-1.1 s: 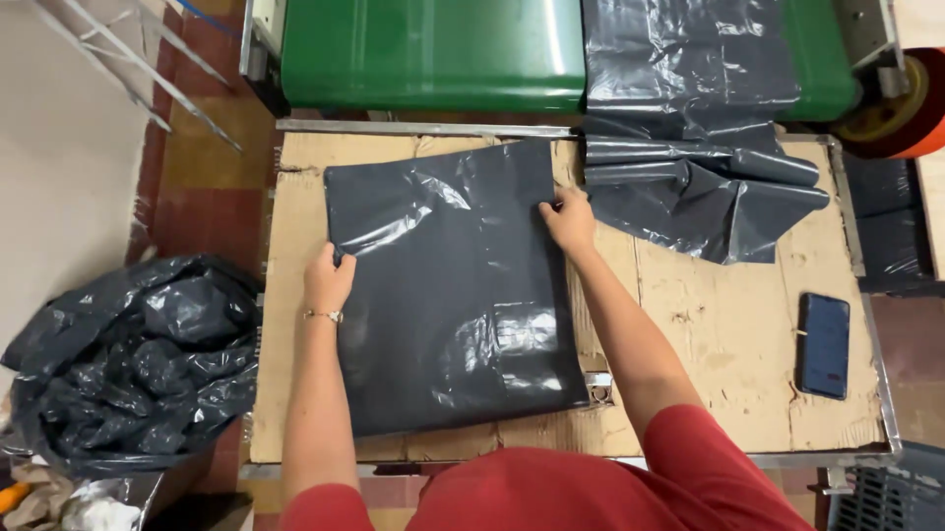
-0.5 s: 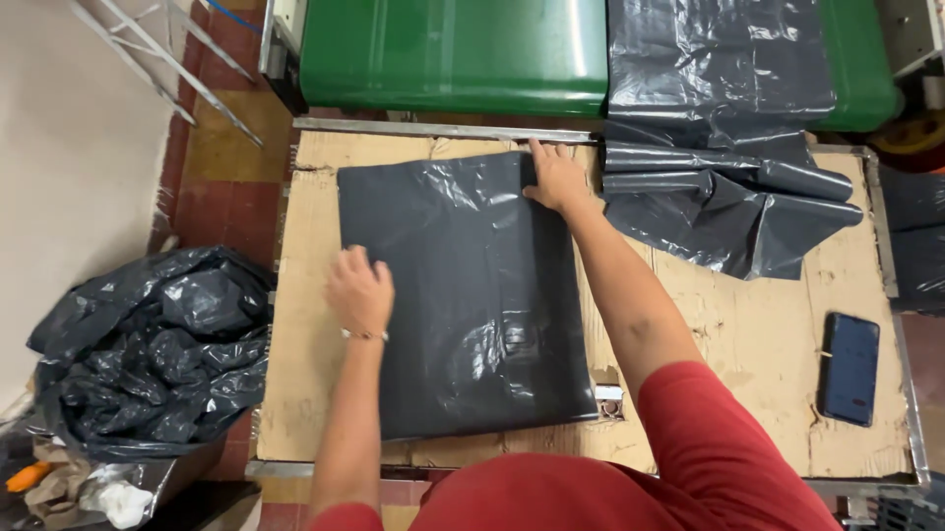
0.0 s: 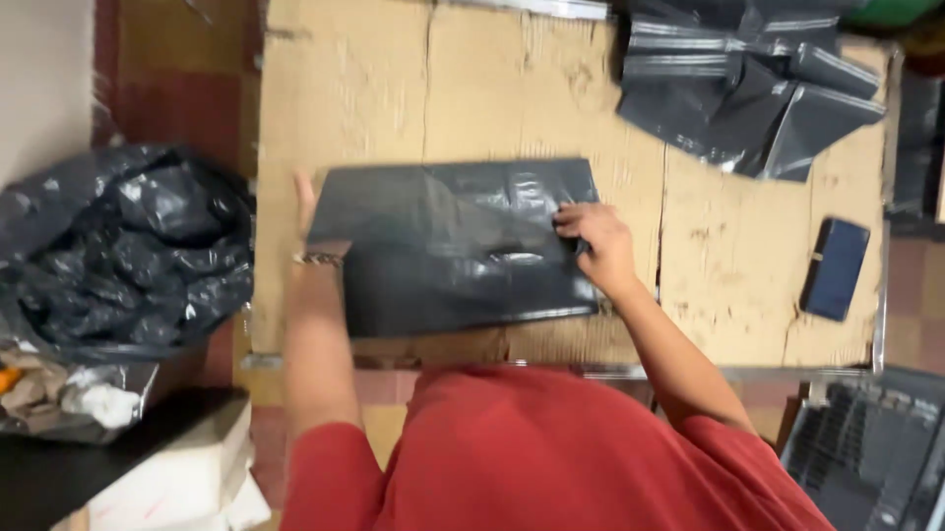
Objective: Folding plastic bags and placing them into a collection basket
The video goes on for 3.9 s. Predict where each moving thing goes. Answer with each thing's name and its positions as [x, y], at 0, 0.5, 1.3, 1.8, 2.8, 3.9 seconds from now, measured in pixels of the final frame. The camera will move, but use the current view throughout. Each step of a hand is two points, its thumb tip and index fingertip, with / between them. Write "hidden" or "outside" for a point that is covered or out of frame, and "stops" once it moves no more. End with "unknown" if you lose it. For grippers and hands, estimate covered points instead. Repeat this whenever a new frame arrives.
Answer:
black plastic bag: [461, 246] [464, 262] [514, 272] [432, 241] stops
black plastic bag: [738, 81] [738, 81] [738, 81] [738, 81] [849, 94] outside
left hand: [333, 174]/[370, 175] [356, 242]/[328, 212] [452, 214]/[458, 249] [377, 198]/[362, 180] [617, 68]/[608, 68] [669, 439]/[662, 438]
right hand: [574, 238]/[554, 235] [568, 306]/[556, 299] [535, 334]/[524, 336] [715, 275]/[702, 267] [888, 199]/[874, 194] outside

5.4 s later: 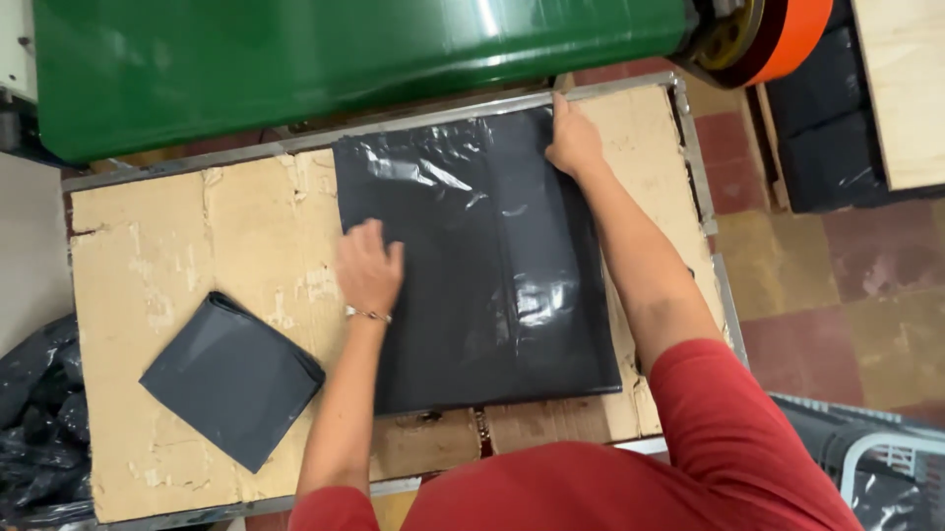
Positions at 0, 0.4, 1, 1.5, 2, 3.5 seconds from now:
black plastic bag: [475, 263] [477, 326] [470, 351] [476, 380] [542, 363] [241, 401]
left hand: [399, 246]/[377, 224] [343, 249]/[404, 257] [366, 336]/[350, 319] [471, 477]/[461, 455] [491, 332]/[472, 326] [212, 354]/[195, 342]
right hand: [550, 150]/[557, 103] [575, 269]/[571, 265] [597, 400]/[578, 377] [456, 457]/[454, 422] [576, 416]/[562, 402] [292, 423]/[330, 371]

